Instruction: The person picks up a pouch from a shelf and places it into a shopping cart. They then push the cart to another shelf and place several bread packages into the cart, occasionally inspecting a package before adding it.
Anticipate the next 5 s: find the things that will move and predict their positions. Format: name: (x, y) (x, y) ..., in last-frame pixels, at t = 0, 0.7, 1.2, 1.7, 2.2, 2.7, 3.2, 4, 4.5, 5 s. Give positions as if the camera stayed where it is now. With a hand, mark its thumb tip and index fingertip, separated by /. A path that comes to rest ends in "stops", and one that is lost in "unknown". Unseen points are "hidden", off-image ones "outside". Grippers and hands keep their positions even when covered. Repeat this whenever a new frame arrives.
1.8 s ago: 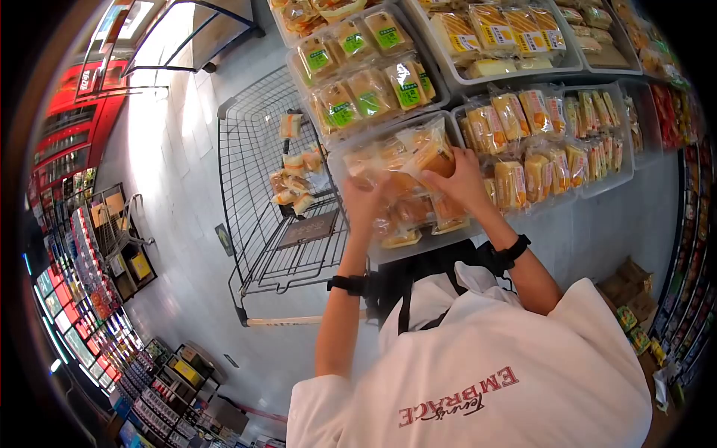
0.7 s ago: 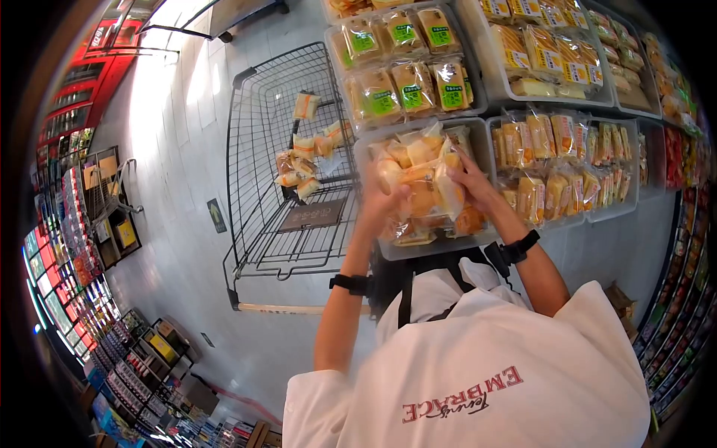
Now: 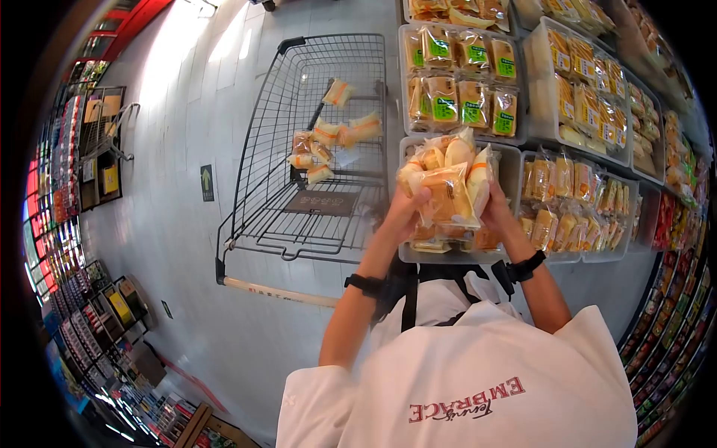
bunch of wrapped bread packs: hidden (461, 168) (465, 166) (464, 162) (457, 164) (437, 163) hidden hidden hidden hidden
bunch of wrapped bread packs: (462, 237) (462, 237) (462, 237) (462, 237) (462, 237) (462, 237) (462, 237) (462, 220) (468, 218) (473, 195)
left hand: (427, 187)/(426, 164) (335, 178)/(302, 179) (454, 178)/(435, 160) (450, 152)/(428, 152) (441, 154)/(416, 149) (379, 170)/(394, 155) (451, 206)/(442, 171) (443, 226)/(434, 183) (450, 222)/(441, 172) (450, 201)/(446, 156)
right hand: (487, 172)/(470, 161) (443, 195)/(440, 172) (467, 166)/(499, 166) (462, 173)/(496, 159) (465, 156)/(478, 147) (458, 166)/(453, 143) (486, 220)/(485, 172) (481, 232)/(466, 189) (481, 217)/(474, 189) (491, 193)/(488, 170)

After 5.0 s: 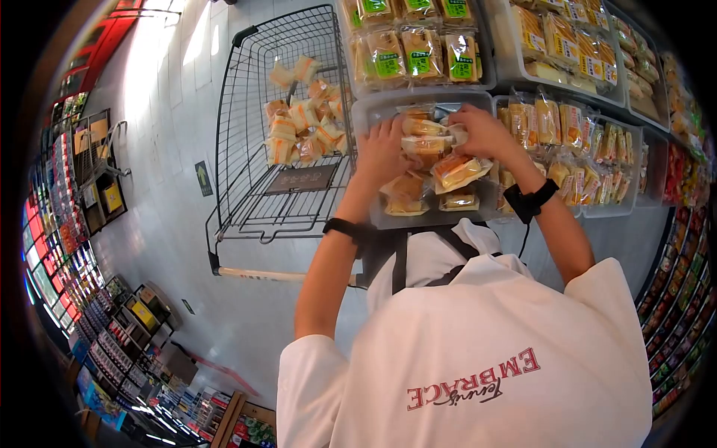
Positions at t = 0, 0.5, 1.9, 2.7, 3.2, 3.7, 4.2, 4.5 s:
orange-striped bread pack: (406, 206) (406, 206) (406, 206) (406, 206) (405, 201) (414, 187) hidden hidden
orange-striped bread pack: hidden hidden hidden (424, 162) (421, 169) (446, 118) hidden hidden
orange-striped bread pack: (458, 202) (458, 202) (458, 202) (458, 202) (462, 195) (474, 162) (411, 215) (362, 267)
left hand: (414, 162)/(401, 114) (416, 194)/(417, 145) (402, 174)/(398, 152) (324, 169)/(284, 169) (441, 204)/(439, 187) (394, 200)/(390, 182) (315, 222)/(310, 207) (385, 284)/(333, 239)
right hand: (459, 147)/(453, 122) (453, 142)/(450, 105) (409, 131)/(424, 115) (436, 168)/(437, 131) (430, 168)/(435, 146) (463, 120)/(469, 119) (398, 158)/(387, 151) (375, 216)/(368, 206)

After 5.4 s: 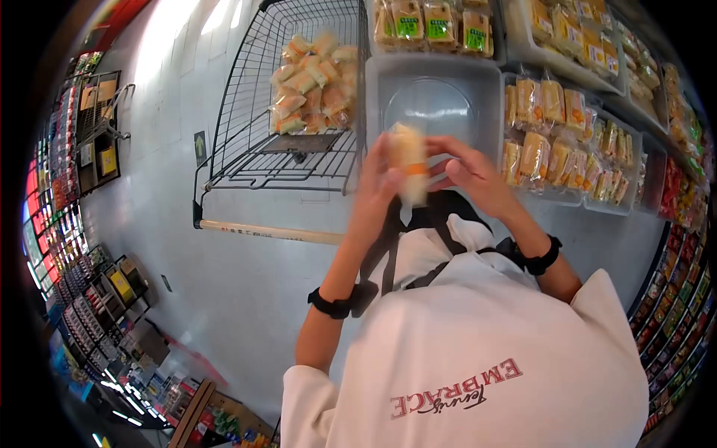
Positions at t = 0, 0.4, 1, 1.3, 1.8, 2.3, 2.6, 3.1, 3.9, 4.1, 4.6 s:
orange-striped bread pack: (409, 164) (437, 138) (463, 125) (463, 127) (462, 125) (471, 121) (464, 118) (458, 122) (463, 140) (453, 137) (445, 142)
left hand: (396, 167)/(393, 142) (379, 139)/(431, 123) (396, 138)/(447, 112) (400, 136)/(450, 112) (429, 117)/(431, 104) (414, 114)/(417, 122) (402, 116)/(403, 127) (396, 128)/(388, 128) (432, 184)/(438, 160) (415, 173)/(427, 153) (405, 151)/(400, 147)
right hand: (444, 160)/(423, 147) (477, 145)/(469, 110) (503, 120)/(493, 99) (502, 116)/(499, 109) (493, 110)/(492, 113) (502, 109)/(502, 112) (504, 109)/(501, 111) (497, 114)/(496, 111) (505, 155)/(501, 116) (496, 154)/(495, 115) (491, 131)/(484, 119)

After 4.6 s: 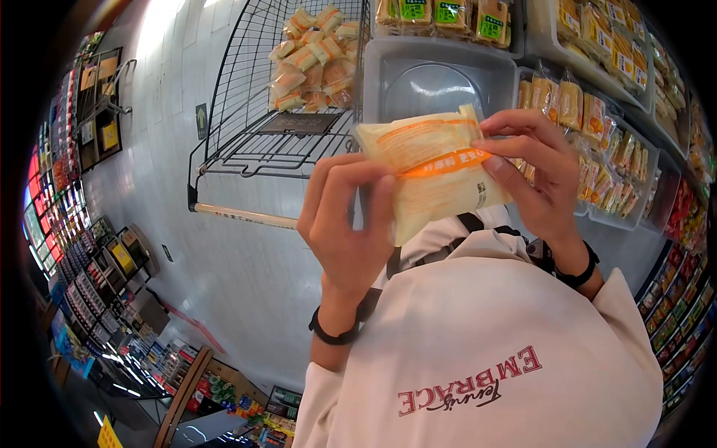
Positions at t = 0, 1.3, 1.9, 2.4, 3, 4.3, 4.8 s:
orange-striped bread pack: (432, 171) (441, 185) (437, 183) (441, 181) (485, 227) (421, 167) (398, 166)
left hand: (388, 172)/(380, 170) (393, 191)/(384, 195) (372, 165)/(379, 178) (358, 191)/(363, 195) (417, 277)/(412, 271) (388, 187)/(369, 169) (358, 179)/(356, 175)
right hand: (493, 155)/(486, 141) (491, 171)/(494, 165) (475, 162)/(474, 143) (493, 186)/(486, 141) (555, 211)/(545, 191) (461, 173)/(459, 139) (440, 160)/(435, 140)

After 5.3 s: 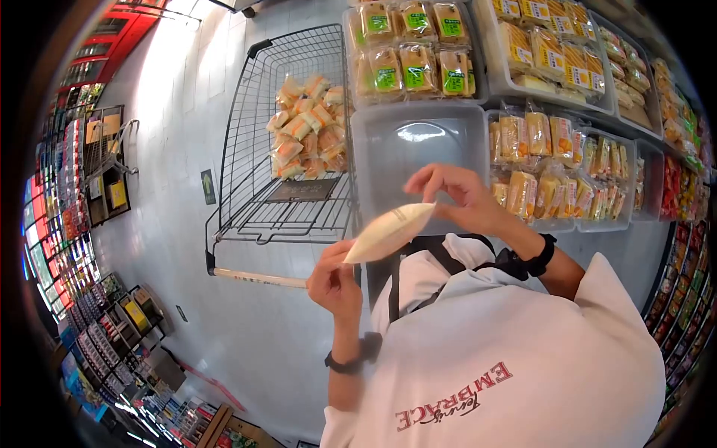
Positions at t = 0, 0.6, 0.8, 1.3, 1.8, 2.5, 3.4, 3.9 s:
orange-striped bread pack: (390, 232) (381, 181) (379, 174) (388, 141) stops
orange-striped bread pack: hidden hidden hidden (272, 143) (281, 150) (338, 123) (463, 209) (414, 177)
left hand: (348, 250)/(349, 255) (359, 198)/(361, 204) (363, 192)/(365, 197) (305, 193)/(310, 189) (281, 153)/(282, 160) (362, 170)/(355, 164) (452, 256)/(432, 178) (412, 193)/(412, 160)
right hand: (424, 202)/(427, 194) (407, 164)/(405, 155) (403, 163)/(401, 155) (400, 132)/(401, 129) (422, 161)/(423, 161) (357, 142)/(367, 114) (481, 189)/(451, 187) (456, 173)/(428, 157)

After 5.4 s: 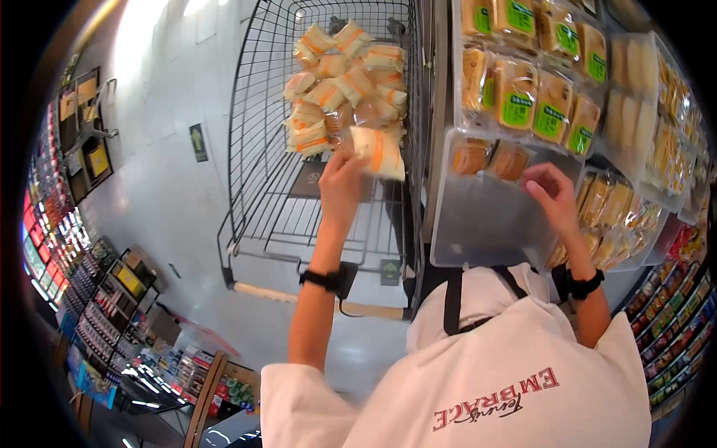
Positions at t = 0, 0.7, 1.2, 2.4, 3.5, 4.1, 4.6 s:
orange-striped bread pack: (376, 153) (559, 334) (571, 350) (568, 355) (536, 174) (537, 173) (530, 163)
left hand: (356, 168)/(362, 158) (512, 336)/(530, 346) (548, 370)/(559, 338) (541, 356)/(559, 364) (501, 182)/(513, 169) (486, 161)/(506, 146) (463, 212)/(482, 198)
right hand: (532, 178)/(529, 170) (575, 349)/(576, 312) (599, 337)/(588, 319) (585, 331)/(566, 333) (540, 191)/(546, 183) (551, 181)/(543, 178) (540, 168)/(530, 169)

